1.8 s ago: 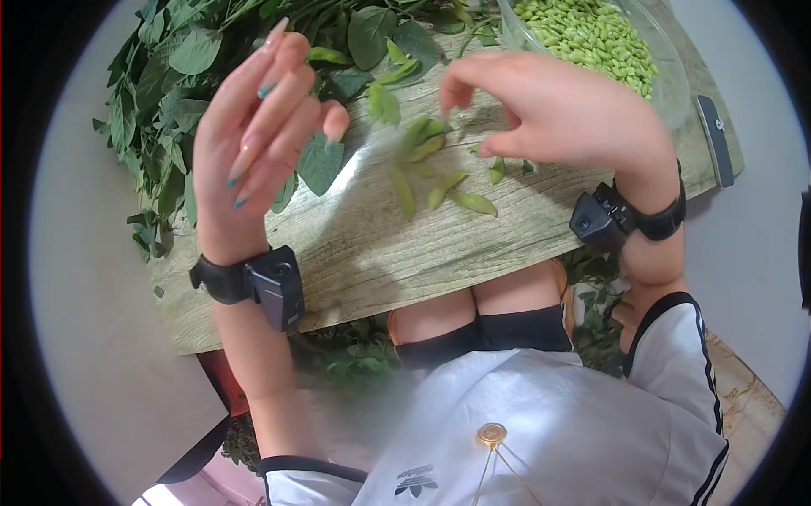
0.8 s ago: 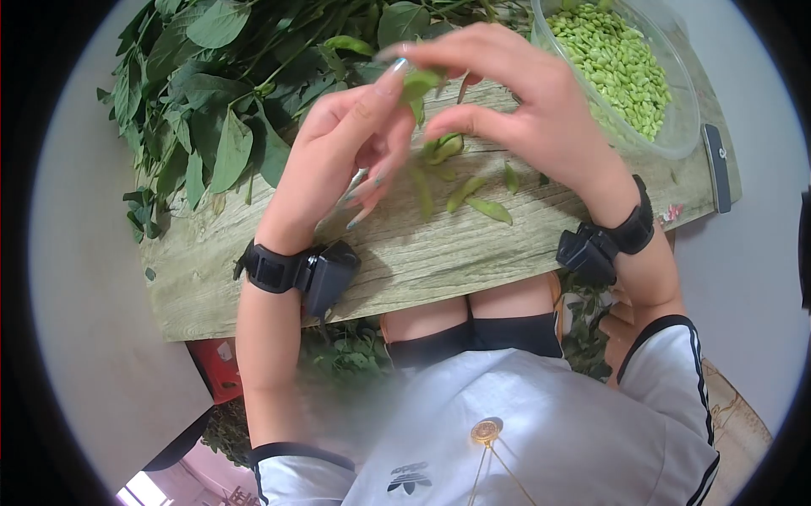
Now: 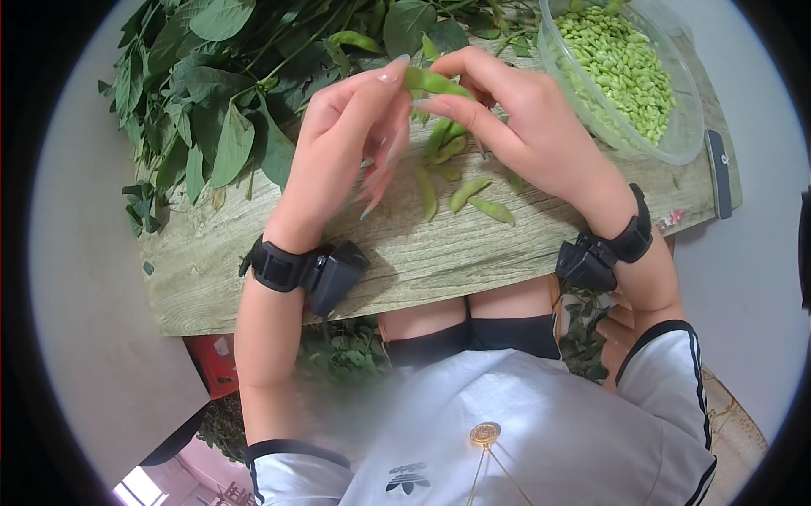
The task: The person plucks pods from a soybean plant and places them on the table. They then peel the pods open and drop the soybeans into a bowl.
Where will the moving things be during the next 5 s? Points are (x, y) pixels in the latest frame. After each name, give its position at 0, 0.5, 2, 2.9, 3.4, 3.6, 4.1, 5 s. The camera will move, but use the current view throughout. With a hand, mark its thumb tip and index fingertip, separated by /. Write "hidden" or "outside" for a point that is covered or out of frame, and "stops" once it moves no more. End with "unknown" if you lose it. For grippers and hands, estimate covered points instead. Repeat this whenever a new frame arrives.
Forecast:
green soybean pod: (435, 83) (432, 93) (435, 98) (430, 87) (449, 78) (453, 75) (444, 66) (461, 70)
left hand: (385, 64)/(402, 125) (410, 76)/(419, 124) (422, 110)/(411, 105) (438, 112)/(442, 127) (412, 100)/(436, 132) (413, 95)/(429, 132) (398, 165)/(389, 187) (433, 70)/(436, 118)
right hand: (441, 110)/(438, 83) (446, 110)/(448, 90) (453, 78)/(454, 159) (448, 100)/(452, 123) (470, 53)/(459, 112) (476, 56)/(454, 98) (465, 56)/(463, 93) (494, 58)/(481, 102)

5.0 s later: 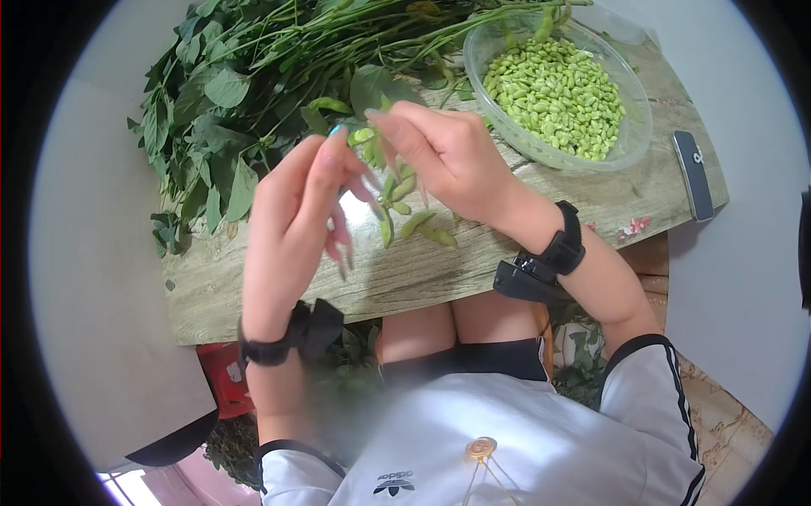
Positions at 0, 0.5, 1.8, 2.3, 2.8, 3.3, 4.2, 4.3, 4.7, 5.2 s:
green soybean pod: (362, 135) (369, 123) (371, 125) (350, 125) (358, 123) (385, 135) (367, 125) (336, 153) (230, 279) hidden
left hand: (334, 143)/(354, 170) (352, 126)/(369, 149) (345, 128)/(367, 155) (315, 121)/(360, 130) (327, 118)/(362, 136) (350, 137)/(369, 172) (325, 131)/(343, 171) (316, 135)/(340, 174) (199, 327)/(216, 284) (295, 422)/(294, 425)
right hand: (378, 124)/(391, 153) (382, 117)/(393, 147) (388, 118)/(386, 124) (379, 139)/(351, 122) (392, 124)/(381, 103) (415, 152)/(432, 139) (585, 46)/(595, 20) (614, 69)/(630, 41) (451, 368)/(462, 359) (453, 316)/(445, 306)

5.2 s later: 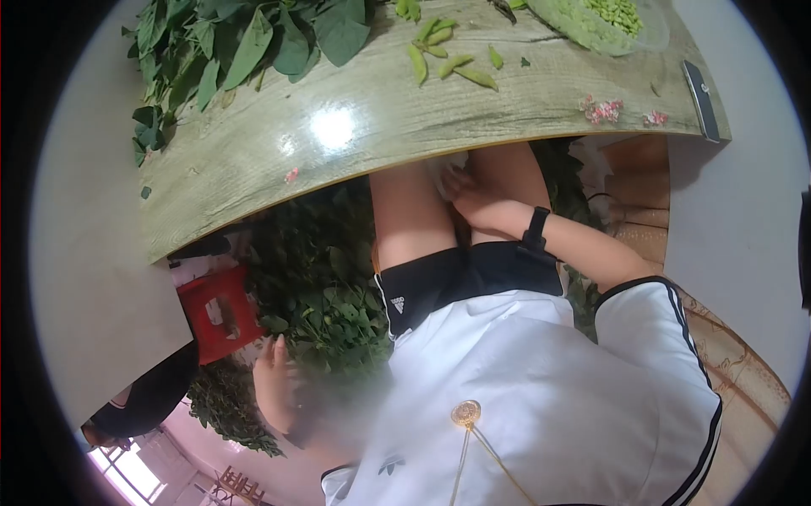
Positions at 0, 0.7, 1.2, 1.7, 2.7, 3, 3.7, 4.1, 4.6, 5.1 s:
green soybean pod: (476, 77) (476, 77) (479, 49) (450, 13) outside outside outside outside outside outside
left hand: (282, 339)/(280, 347) (421, 137)/(420, 97) (480, 81)/(450, 56) (483, 37)/(447, 30) outside outside outside outside outside outside
right hand: (462, 213)/(453, 204) (497, 93)/(505, 74) (523, 40)/(531, 39) outside outside outside outside outside outside (433, 6)/outside

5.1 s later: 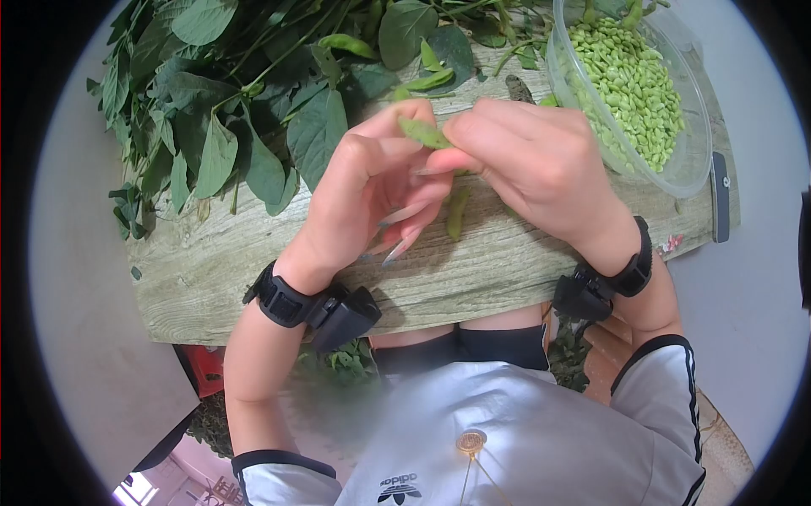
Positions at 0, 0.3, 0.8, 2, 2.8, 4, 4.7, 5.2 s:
green soybean pod: (424, 133) (422, 135) (421, 132) (436, 133) (419, 102) hidden hidden hidden
short green soybean pod: (507, 201) (507, 201) (507, 201) (507, 201) (507, 201) (507, 201) (504, 196) (466, 168)
left hand: (404, 134)/(431, 148) (404, 139)/(427, 153) (404, 134)/(424, 155) (429, 141)/(458, 129) (414, 109)/(414, 148) (478, 10)/(489, 47) (319, 10)/(371, 33) (328, 93)/(371, 134)
right hand: (445, 161)/(459, 142) (447, 160)/(468, 148) (442, 155)/(460, 148) (456, 122)/(468, 150) (448, 104)/(473, 128) (440, 402)/(429, 354) (512, 225)/(546, 195) (468, 149)/(473, 156)

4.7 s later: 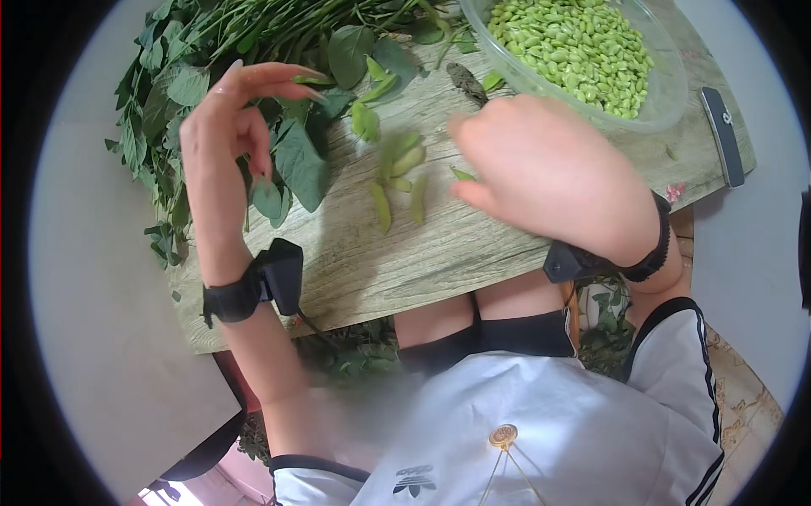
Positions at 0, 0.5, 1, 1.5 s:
short green soybean pod: (464, 176) (394, 166) (328, 160) (327, 151)
left hand: (236, 81)/(290, 76) (272, 127)/(314, 148) (365, 153)/(334, 155) (337, 127)/(363, 153)
right hand: (448, 197)/(484, 163) (397, 139)/(411, 144) (353, 135)/(353, 158) (347, 154)/(359, 144)

